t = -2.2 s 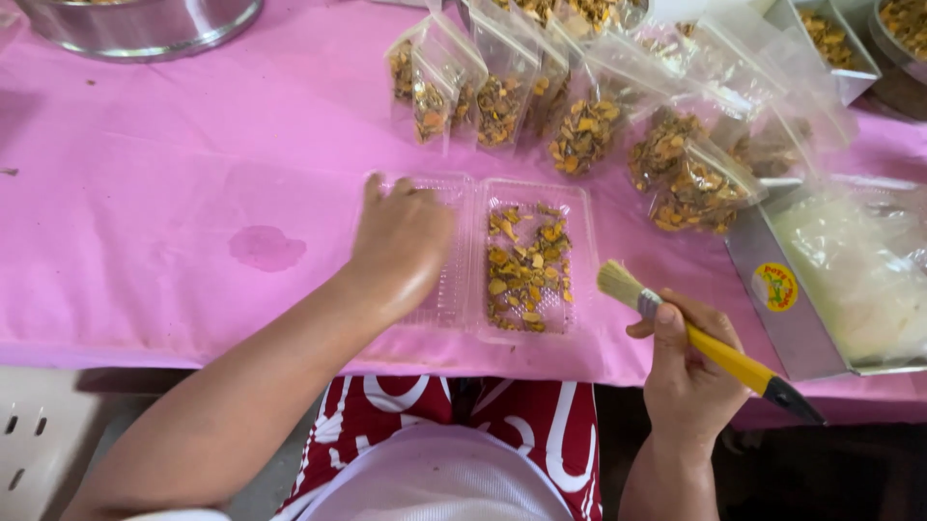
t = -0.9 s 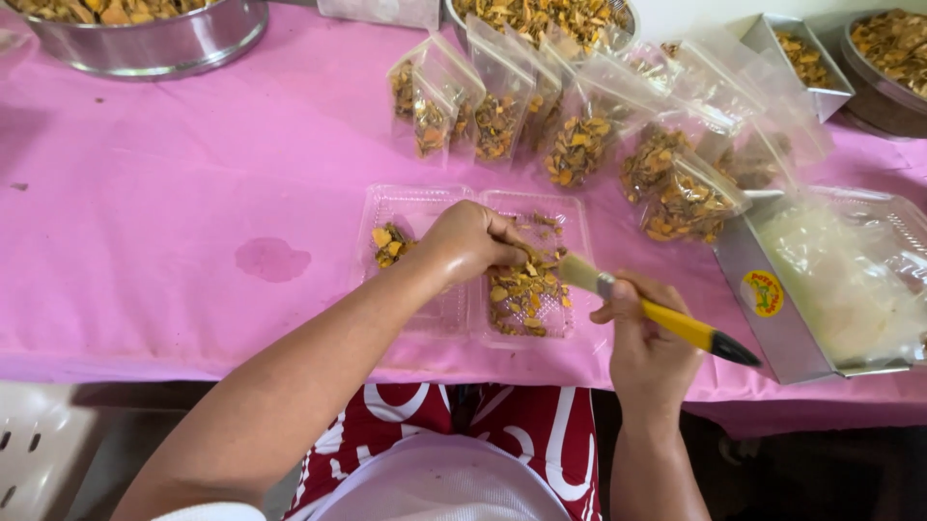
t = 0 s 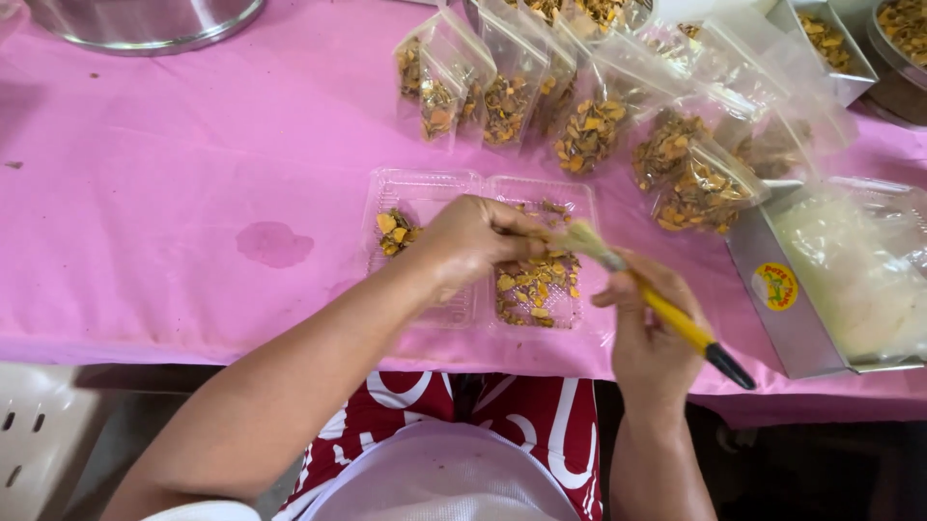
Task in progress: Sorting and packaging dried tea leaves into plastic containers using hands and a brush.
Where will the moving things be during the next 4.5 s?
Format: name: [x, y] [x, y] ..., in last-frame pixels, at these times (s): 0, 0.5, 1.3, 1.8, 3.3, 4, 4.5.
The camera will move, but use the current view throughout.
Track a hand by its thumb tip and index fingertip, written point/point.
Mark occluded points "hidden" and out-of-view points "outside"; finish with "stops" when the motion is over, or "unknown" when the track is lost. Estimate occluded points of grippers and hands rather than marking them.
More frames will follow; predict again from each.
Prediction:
yellow-handled paintbrush: [660, 304] [703, 325] [696, 339] [682, 310] [709, 324] [642, 318] [678, 296]
clear plastic clamshell container: [482, 252] [482, 252] [482, 252] [482, 252] [523, 248] [498, 248] [498, 248]
left hand: [539, 249]/[549, 239] [413, 222]/[430, 248] [504, 221]/[516, 240] [544, 254]/[545, 241] [554, 279]/[553, 280] [540, 261]/[556, 202] [531, 256]/[554, 165]
right hand: [621, 279]/[628, 258] [668, 290]/[670, 283] [660, 305]/[660, 293] [635, 281]/[627, 271] [677, 290]/[669, 292] [616, 299]/[617, 280] [648, 281]/[630, 266]

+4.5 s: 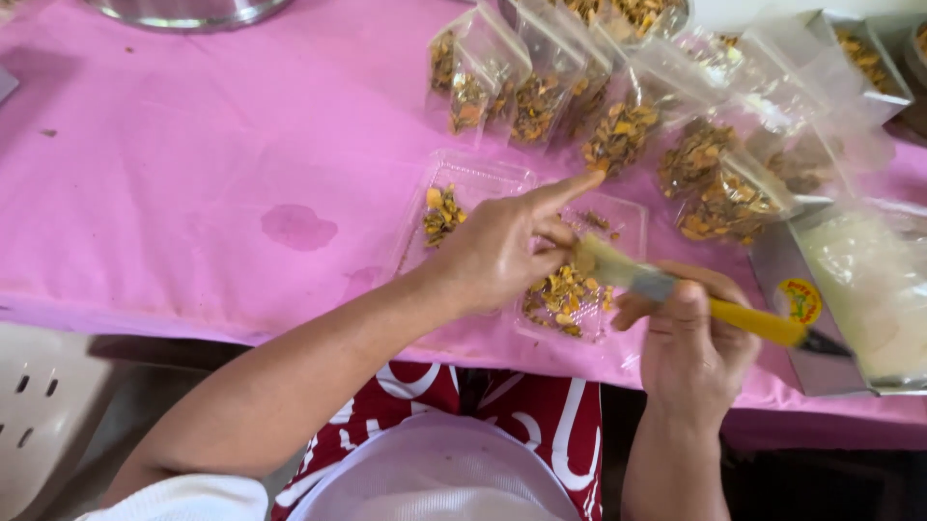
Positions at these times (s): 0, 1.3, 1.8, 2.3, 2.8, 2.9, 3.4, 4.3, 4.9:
yellow-handled paintbrush: [710, 307] [721, 338] [738, 347] [743, 350] [710, 346] [686, 325] [702, 326] [701, 330] [716, 344]
left hand: [560, 257]/[590, 168] [564, 289]/[572, 298] [562, 273]/[569, 291] [575, 266]/[577, 284] [589, 271]/[589, 279] [589, 269]/[576, 281] [563, 263]/[564, 261] [472, 222]/[467, 220] [572, 283]/[566, 297]
right hand: [680, 289]/[661, 274] [692, 304]/[682, 300] [707, 309]/[695, 306] [711, 315]/[700, 310] [672, 316]/[674, 296] [657, 306]/[654, 294] [665, 292]/[656, 280] [668, 302]/[662, 297] [683, 312]/[677, 306]

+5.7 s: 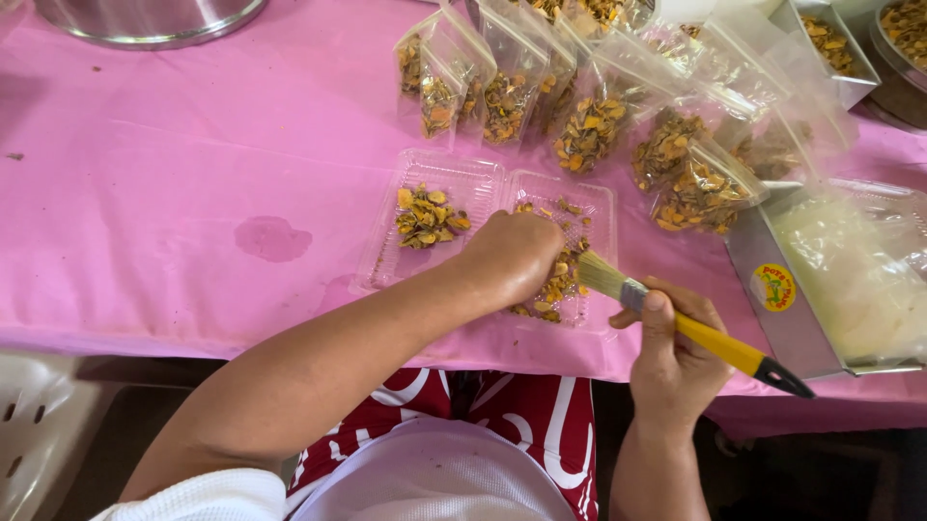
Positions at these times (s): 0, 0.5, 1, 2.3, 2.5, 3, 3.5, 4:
yellow-handled paintbrush: [690, 327] [651, 293] [709, 305] [706, 338] [708, 338] [685, 312] [703, 324] [725, 342]
left hand: [529, 263]/[538, 282] [533, 259]/[542, 259] [479, 217]/[486, 217] [514, 279]/[527, 295] [512, 270]/[525, 291] [553, 241]/[555, 225] [426, 213]/[431, 213] [491, 344]/[493, 356]
right hand: [651, 295]/[645, 288] [618, 268]/[613, 262] [670, 278]/[661, 272] [669, 302]/[661, 296] [670, 301]/[661, 297] [658, 283]/[642, 273] [665, 294]/[656, 286] [691, 303]/[679, 301]

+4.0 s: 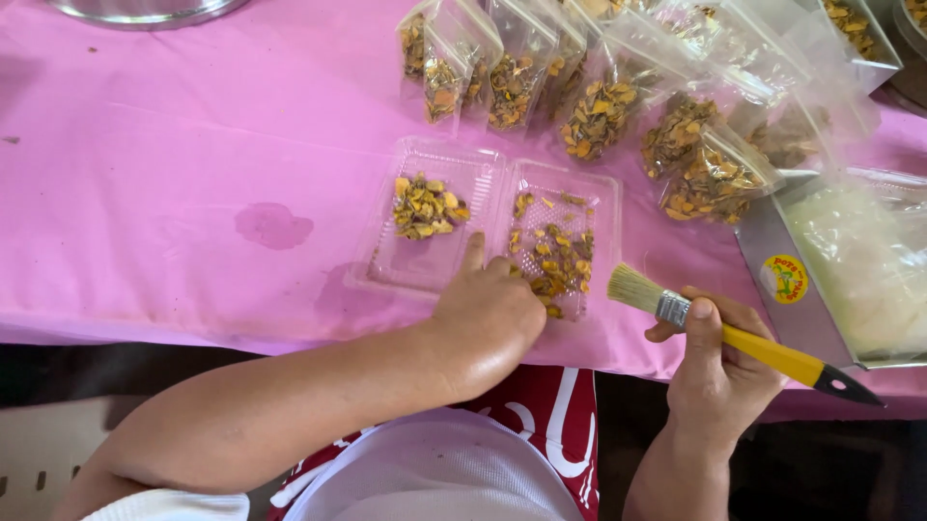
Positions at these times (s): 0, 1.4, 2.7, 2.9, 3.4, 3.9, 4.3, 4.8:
yellow-handled paintbrush: [736, 339] [639, 298] [685, 315] [696, 324] [729, 344] [720, 346] [715, 343] [690, 292]
left hand: [495, 338]/[497, 350] [577, 203]/[581, 206] [399, 179]/[412, 196] [459, 191]/[479, 201] [547, 271]/[560, 286] [559, 297]/[560, 297] [553, 269]/[557, 295] [565, 236]/[563, 216]
right hand: [701, 298]/[688, 296] [616, 271]/[622, 254] [652, 288]/[658, 270] [663, 293]/[667, 275] [696, 308]/[701, 288] [687, 311]/[692, 291] [681, 310]/[682, 291] [656, 267]/[650, 262]

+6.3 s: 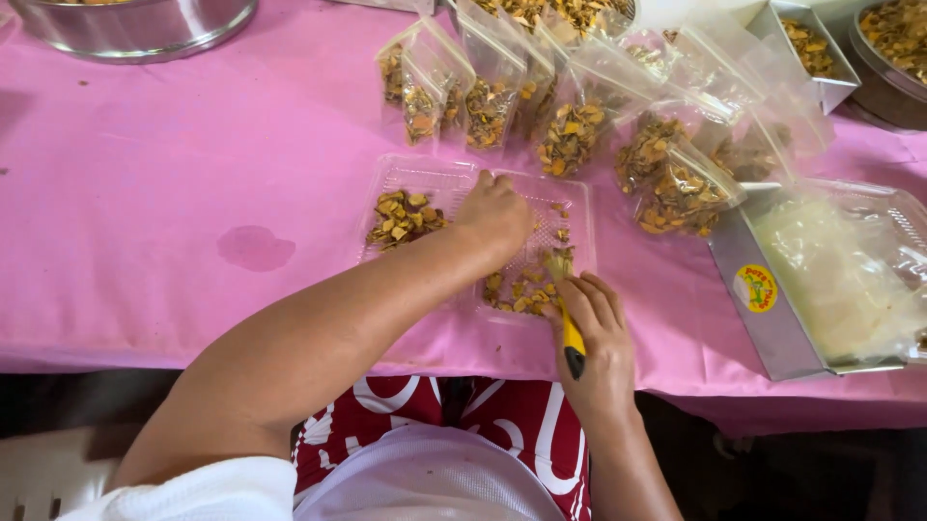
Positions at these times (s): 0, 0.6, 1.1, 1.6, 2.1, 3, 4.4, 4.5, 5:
yellow-handled paintbrush: [568, 318] [572, 319] [592, 327] [616, 334] [619, 334] [619, 334] [667, 281] [696, 276] [653, 276]
left hand: [525, 226]/[515, 233] [555, 222]/[555, 238] [541, 250]/[552, 251] [526, 272]/[565, 269] [536, 302]/[541, 313] [540, 290]/[537, 303] [561, 245]/[557, 220] [562, 254]/[559, 225] [551, 230]/[546, 208]
right hand: [544, 305]/[556, 285] [549, 303]/[564, 283] [569, 307]/[585, 287] [600, 314]/[613, 290] [603, 311]/[615, 289] [598, 312]/[609, 293] [647, 263]/[633, 266] [667, 252]/[654, 253] [631, 260]/[614, 265]

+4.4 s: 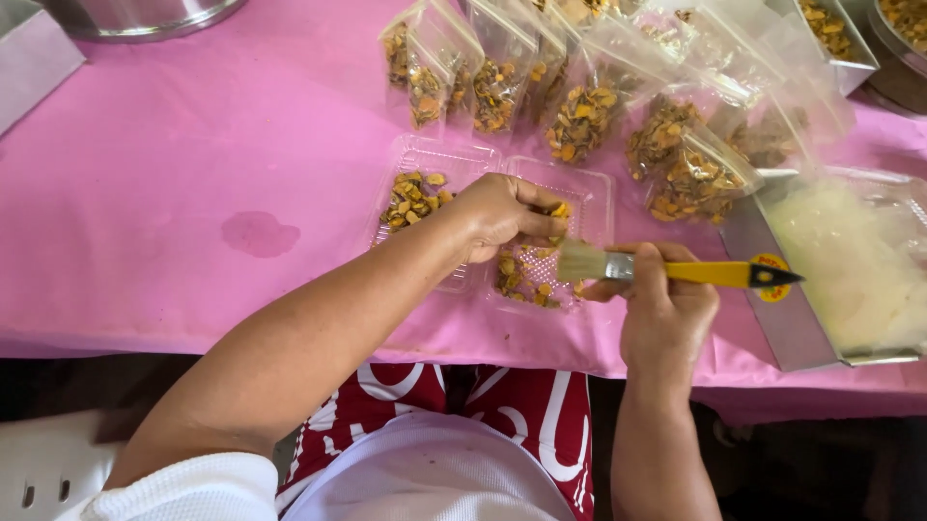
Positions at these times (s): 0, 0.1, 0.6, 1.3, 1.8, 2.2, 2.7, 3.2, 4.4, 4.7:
yellow-handled paintbrush: [678, 271] [708, 265] [664, 265] [705, 301] [709, 310] [651, 315] [567, 343] [581, 346] [589, 347] [589, 346]
clear plastic clamshell container: [491, 224] [491, 224] [491, 224] [491, 224] [491, 224] [491, 224] [471, 231] stops
pinch of dried yellow slices: [558, 214] [559, 223] [552, 205] [462, 172] hidden hidden hidden hidden hidden hidden
left hand: [568, 233]/[564, 207] [568, 243]/[565, 212] [558, 217]/[553, 195] [468, 190]/[476, 167] [395, 192]/[416, 189] [516, 245]/[513, 248] [521, 246]/[519, 274] [536, 245]/[550, 236] [535, 285]/[544, 297] [514, 277]/[530, 298]
right hand: [657, 252]/[643, 254] [679, 240]/[665, 242] [641, 249]/[624, 254] [675, 273]/[652, 273] [676, 280]/[653, 278] [621, 290]/[617, 281] [558, 332]/[549, 305] [554, 321]/[564, 306] [556, 318]/[574, 308] [558, 317]/[575, 308]

